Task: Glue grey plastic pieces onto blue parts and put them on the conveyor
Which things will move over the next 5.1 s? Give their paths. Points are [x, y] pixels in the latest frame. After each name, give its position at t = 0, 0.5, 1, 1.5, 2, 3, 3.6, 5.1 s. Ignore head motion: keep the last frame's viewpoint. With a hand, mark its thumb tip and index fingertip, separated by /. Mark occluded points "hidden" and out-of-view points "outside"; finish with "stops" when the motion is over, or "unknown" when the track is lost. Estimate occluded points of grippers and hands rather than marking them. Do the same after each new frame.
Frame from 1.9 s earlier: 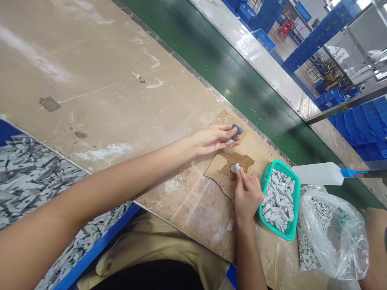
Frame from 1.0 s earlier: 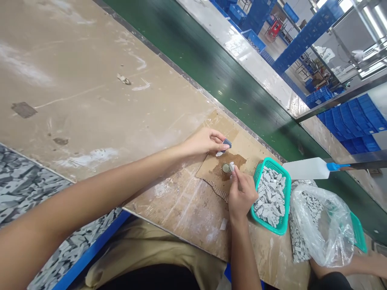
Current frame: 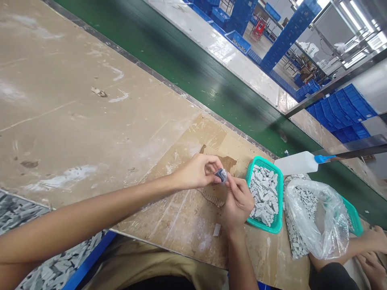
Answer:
blue plastic part: [221, 175] [210, 174] [194, 157] [189, 142] [216, 98] [197, 90] stops
blue plastic part: hidden hidden hidden hidden [281, 145] [271, 138] [219, 145] [206, 144]
small grey plastic piece: [224, 173] [213, 171] [198, 151] [194, 136] [218, 101] [201, 92] stops
small grey plastic piece: hidden hidden hidden hidden hidden [272, 176] [230, 173] [215, 171]
left hand: [223, 182]/[222, 175] [226, 180]/[220, 175] [220, 163]/[217, 155] [223, 149]/[225, 145] [240, 114]/[236, 108] [261, 141]/[255, 133] [217, 150]/[213, 144] [213, 152]/[211, 146]
right hand: [230, 184]/[228, 174] [232, 185]/[225, 173] [274, 184]/[272, 169] [257, 177]/[256, 171] [258, 181]/[253, 173] [270, 176]/[274, 168] [231, 180]/[228, 169] [222, 178]/[216, 171]

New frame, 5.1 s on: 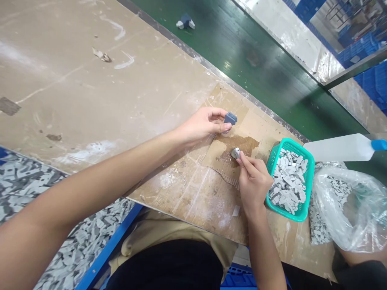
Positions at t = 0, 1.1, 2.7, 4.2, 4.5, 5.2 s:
blue plastic part: [230, 118] [237, 159] hidden hidden [201, 36] [201, 36]
blue plastic part: hidden hidden [336, 138] hidden hidden [230, 118]
small grey plastic piece: [236, 152] [235, 156] hidden hidden [206, 39] [206, 39]
left hand: [237, 129]/[233, 123] [244, 166]/[246, 162] unknown
right hand: [244, 161]/[237, 152] [257, 171]/[250, 156] [286, 167]/[281, 165] [285, 174]/[283, 172] [294, 172]/[287, 167] [256, 159]/[249, 151]

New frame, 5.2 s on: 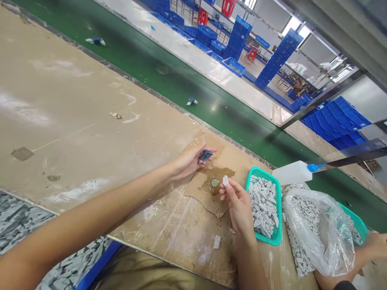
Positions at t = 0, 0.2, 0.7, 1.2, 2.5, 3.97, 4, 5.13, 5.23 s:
blue plastic part: [206, 155] [209, 157] [214, 160] [214, 157] [220, 189] [200, 170] [199, 169] [208, 126] [209, 120]
small grey plastic piece: [226, 181] [226, 183] [227, 183] [227, 183] [227, 190] [201, 164] [200, 163] [209, 126] [211, 120]
left hand: [210, 146]/[215, 152] [210, 154]/[216, 151] [213, 163]/[216, 157] [213, 162]/[213, 158] [221, 194]/[219, 185] [209, 166]/[213, 163] [209, 166]/[213, 162] [233, 142]/[230, 134] [233, 136]/[230, 129]
right hand: [227, 184]/[224, 179] [224, 185]/[223, 180] [218, 187]/[218, 180] [219, 188]/[215, 181] [227, 193]/[221, 183] [278, 181]/[268, 179] [277, 181]/[267, 180] [278, 185]/[276, 181] [284, 185]/[280, 182]

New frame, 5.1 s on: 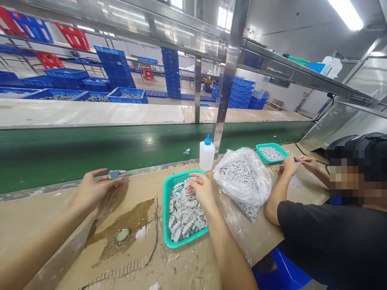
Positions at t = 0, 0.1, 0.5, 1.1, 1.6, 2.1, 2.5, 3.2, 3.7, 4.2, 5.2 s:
blue plastic part: [114, 174] [112, 167] [103, 166] [90, 163] stops
blue plastic part: [187, 152] [187, 152] [187, 152] [134, 171] [83, 190] outside outside [38, 234] [28, 240] [73, 244] [86, 252]
small grey plastic piece: [122, 172] [119, 164] [111, 162] [98, 160] stops
small grey plastic piece: [189, 188] [193, 184] [194, 179] [195, 179] [166, 203] [122, 241] [115, 243] [117, 240] [113, 241] [117, 231] [113, 235]
left hand: [123, 179]/[112, 174] [124, 170]/[111, 168] [131, 162]/[130, 157] [165, 162]/[170, 159] [131, 168]/[130, 177] [56, 224]/[82, 215] [48, 223]/[77, 217] [64, 217]/[83, 213] [61, 221]/[77, 220] [100, 240]/[107, 230] [111, 249]/[113, 243]
right hand: [189, 180]/[188, 177] [194, 175]/[193, 174] [195, 175]/[196, 173] [194, 175]/[195, 174] [187, 178]/[189, 171] [120, 250]/[123, 237] [114, 249]/[118, 240] [115, 248]/[118, 239] [113, 249]/[113, 241] [113, 239]/[114, 228] [130, 240]/[89, 247]

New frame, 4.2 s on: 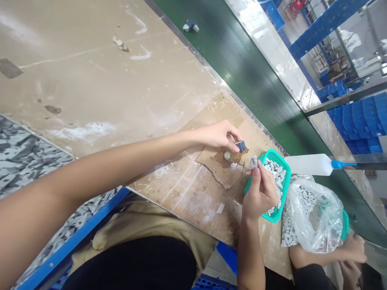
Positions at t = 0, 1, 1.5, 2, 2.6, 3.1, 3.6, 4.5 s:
blue plastic part: [241, 146] [240, 163] [236, 159] [228, 144] [216, 123] [207, 119] [207, 112] [217, 69]
small grey plastic piece: [254, 163] [239, 161] [236, 157] [230, 138] [219, 118] [211, 114] [213, 107] [222, 73]
left hand: [240, 154]/[243, 150] [248, 172]/[249, 169] [250, 170]/[247, 166] [244, 150]/[248, 142] [233, 127]/[238, 122] [235, 129]/[239, 126] [241, 128]/[245, 123] [275, 118]/[270, 112]
right hand: [257, 170]/[257, 161] [258, 179]/[259, 166] [255, 176]/[253, 162] [276, 178]/[285, 165] [270, 194]/[252, 184] unknown

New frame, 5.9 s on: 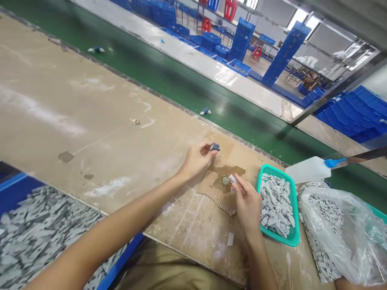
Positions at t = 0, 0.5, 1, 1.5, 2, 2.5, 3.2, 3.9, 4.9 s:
blue plastic part: [215, 147] [204, 148] [204, 150] [219, 161] [226, 173] [230, 178] [233, 180] [229, 162] hidden
small grey plastic piece: [232, 179] [227, 179] [225, 179] [235, 175] [241, 176] [232, 178] [231, 177] [218, 153] hidden
left hand: [218, 151]/[218, 148] [218, 147]/[215, 149] [219, 148]/[216, 151] [224, 168]/[225, 163] [226, 181]/[229, 178] [232, 188]/[234, 183] [232, 187]/[232, 184] [215, 163]/[217, 152] unknown
right hand: [235, 184]/[233, 175] [231, 184]/[228, 180] [229, 185]/[225, 181] [239, 182]/[236, 175] [245, 185]/[243, 176] [238, 188]/[235, 179] [239, 190]/[230, 177] [259, 189]/[261, 172] [264, 191]/[263, 187]

